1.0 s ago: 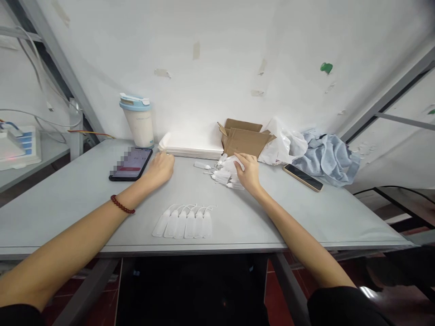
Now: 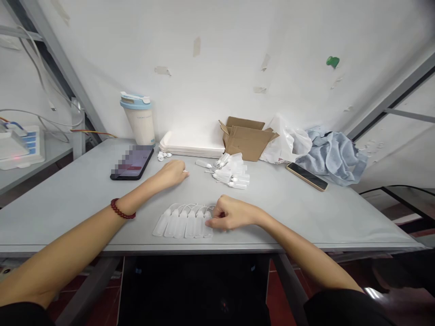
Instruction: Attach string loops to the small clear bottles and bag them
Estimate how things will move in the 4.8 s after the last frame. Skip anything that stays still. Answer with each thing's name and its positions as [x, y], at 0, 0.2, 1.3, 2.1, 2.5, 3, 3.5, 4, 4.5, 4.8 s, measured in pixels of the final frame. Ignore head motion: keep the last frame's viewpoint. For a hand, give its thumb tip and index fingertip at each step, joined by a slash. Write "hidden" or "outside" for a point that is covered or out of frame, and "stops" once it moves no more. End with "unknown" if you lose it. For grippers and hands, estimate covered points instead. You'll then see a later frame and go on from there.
small clear bottle with string loop: [208, 225] [209, 224] [221, 182] [220, 182] [218, 182] [218, 178] [220, 181] [220, 179] stops
small white bottle cap: [186, 171] [190, 171] [214, 175] [212, 176] [210, 179] [211, 175] [213, 180] [213, 178] stops
left hand: [186, 172]/[182, 176] [193, 174]/[191, 177] [216, 178]/[216, 174] [213, 177]/[213, 181] [213, 180]/[216, 179] [216, 170]/[215, 176] [218, 181]/[217, 185] [218, 173]/[213, 187] [218, 170]/[213, 186] [219, 176]/[216, 185]
right hand: [208, 225]/[226, 229] [208, 224]/[225, 231] [217, 186]/[225, 190] [215, 187]/[221, 187] [215, 185]/[223, 194] [220, 177]/[222, 190] [221, 176]/[228, 190] [222, 173]/[227, 186] [221, 180]/[218, 174] [224, 173]/[223, 184]

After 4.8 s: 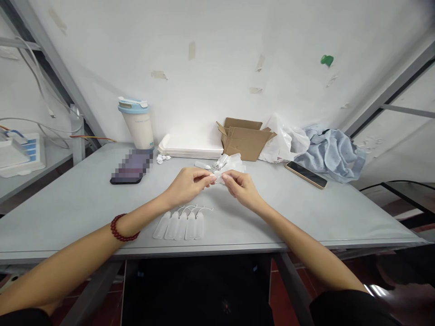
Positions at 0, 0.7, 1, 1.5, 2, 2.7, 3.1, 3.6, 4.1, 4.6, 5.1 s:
small clear bottle with string loop: [221, 178] [221, 176] [221, 179] [220, 180] [220, 174] [239, 165] [236, 168] hidden hidden hidden hidden
small clear bottle with string loop: [200, 226] [200, 226] [200, 226] [200, 226] [200, 226] [200, 226] [200, 226] [199, 228] [215, 228] [220, 189] [218, 183]
small white bottle cap: hidden hidden hidden hidden hidden hidden hidden hidden [181, 171] [202, 168] [210, 175]
left hand: [217, 178]/[216, 186] [218, 173]/[214, 190] [218, 175]/[210, 192] [218, 176]/[212, 191] [213, 173]/[208, 183] [164, 159]/[168, 157] [168, 161]/[170, 158] [172, 164]/[176, 165] [177, 172]/[183, 172] [205, 170]/[204, 166] [211, 175]/[211, 171]
right hand: [222, 175]/[222, 185] [222, 179]/[218, 174] [221, 180]/[218, 178] [221, 173]/[226, 188] [224, 168]/[233, 183] [238, 161]/[235, 152] [231, 166]/[227, 161] [203, 229]/[197, 227] [208, 225]/[209, 231] [216, 193]/[215, 194] [218, 185]/[219, 186]

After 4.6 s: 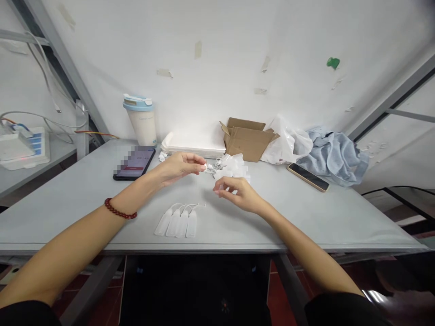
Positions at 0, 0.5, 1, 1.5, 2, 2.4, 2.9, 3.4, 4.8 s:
small clear bottle with string loop: [222, 188] [220, 182] [220, 180] [218, 179] [220, 178] [217, 180] [221, 178] [220, 179] [223, 182]
small white bottle cap: [205, 167] [213, 174] [211, 169] [212, 172] [214, 171] [211, 176] [214, 173] [213, 176] [214, 179]
left hand: [207, 169]/[206, 165] [214, 174]/[214, 170] [214, 168]/[212, 165] [215, 172]/[214, 169] [215, 172]/[214, 169] [216, 175]/[212, 177] [216, 175]/[216, 169] [216, 180]/[217, 179] [218, 182]/[218, 182]
right hand: [218, 192]/[217, 193] [220, 184]/[221, 186] [219, 185]/[222, 188] [218, 187]/[221, 188] [222, 181]/[229, 182] [224, 188]/[222, 189] [223, 178]/[231, 179] [221, 180]/[229, 180] [224, 175]/[230, 179]

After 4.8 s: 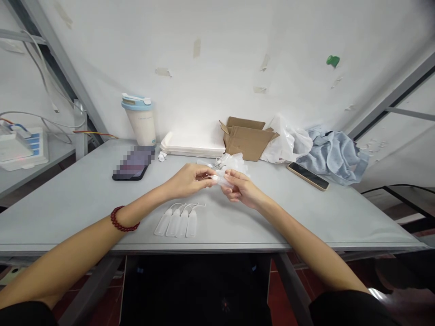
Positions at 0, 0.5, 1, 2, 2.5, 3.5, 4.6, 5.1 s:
small clear bottle with string loop: [223, 181] [222, 180] [222, 181] [221, 182] [220, 182] [222, 181] [231, 162] hidden
left hand: [218, 182]/[218, 182] [218, 180]/[209, 189] [218, 186]/[203, 195] [216, 184]/[211, 190] [218, 181]/[209, 194] [217, 185]/[208, 189] unknown
right hand: [223, 174]/[230, 179] [219, 178]/[223, 177] [223, 175]/[224, 182] [222, 176]/[226, 189] [221, 174]/[225, 185] [221, 174]/[225, 186] [225, 166]/[219, 160] [207, 194]/[201, 191]

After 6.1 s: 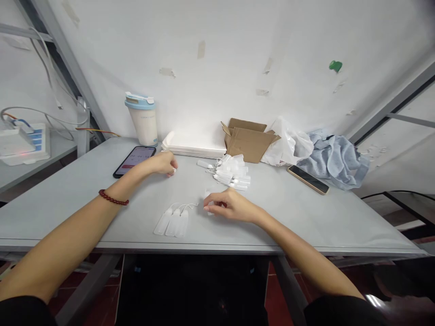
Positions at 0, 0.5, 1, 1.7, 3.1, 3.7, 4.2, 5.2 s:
small clear bottle with string loop: [210, 206] [218, 191] [218, 186] [223, 180] stops
small white bottle cap: [175, 170] [204, 177] [210, 177] stops
left hand: [171, 172]/[175, 173] [206, 181]/[206, 181] [213, 181]/[211, 187] [217, 182]/[216, 188] [221, 179]/[219, 183] [219, 180]/[218, 183] [218, 174]/[213, 186] [218, 175]/[214, 185]
right hand: [207, 209]/[204, 212] [214, 193]/[215, 194] [220, 192]/[224, 189] [223, 176]/[227, 181] [224, 175]/[228, 180] [223, 176]/[228, 180] [219, 182]/[222, 177] [220, 181]/[219, 176]

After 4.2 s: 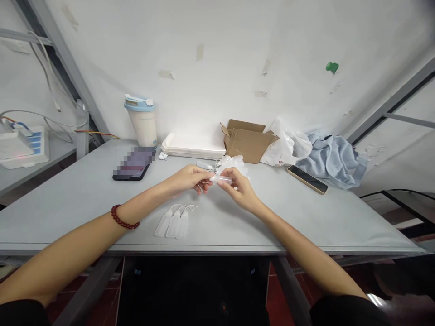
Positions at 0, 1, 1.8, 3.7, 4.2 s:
small clear bottle with string loop: [222, 180] [221, 179] [222, 183] [200, 180] [200, 180]
small clear bottle with string loop: [183, 225] [183, 225] [183, 225] [180, 229] [192, 200]
small white bottle cap: [213, 179] [212, 179] [216, 183] [197, 174] [197, 174]
small white bottle cap: hidden hidden hidden [170, 165] [186, 163]
left hand: [218, 175]/[213, 187] [217, 176]/[213, 187] [218, 184]/[214, 194] [167, 168]/[169, 169] [192, 163]/[185, 166]
right hand: [219, 183]/[222, 178] [220, 182]/[219, 177] [222, 176]/[231, 189] [183, 230]/[177, 226] [195, 202]/[193, 202]

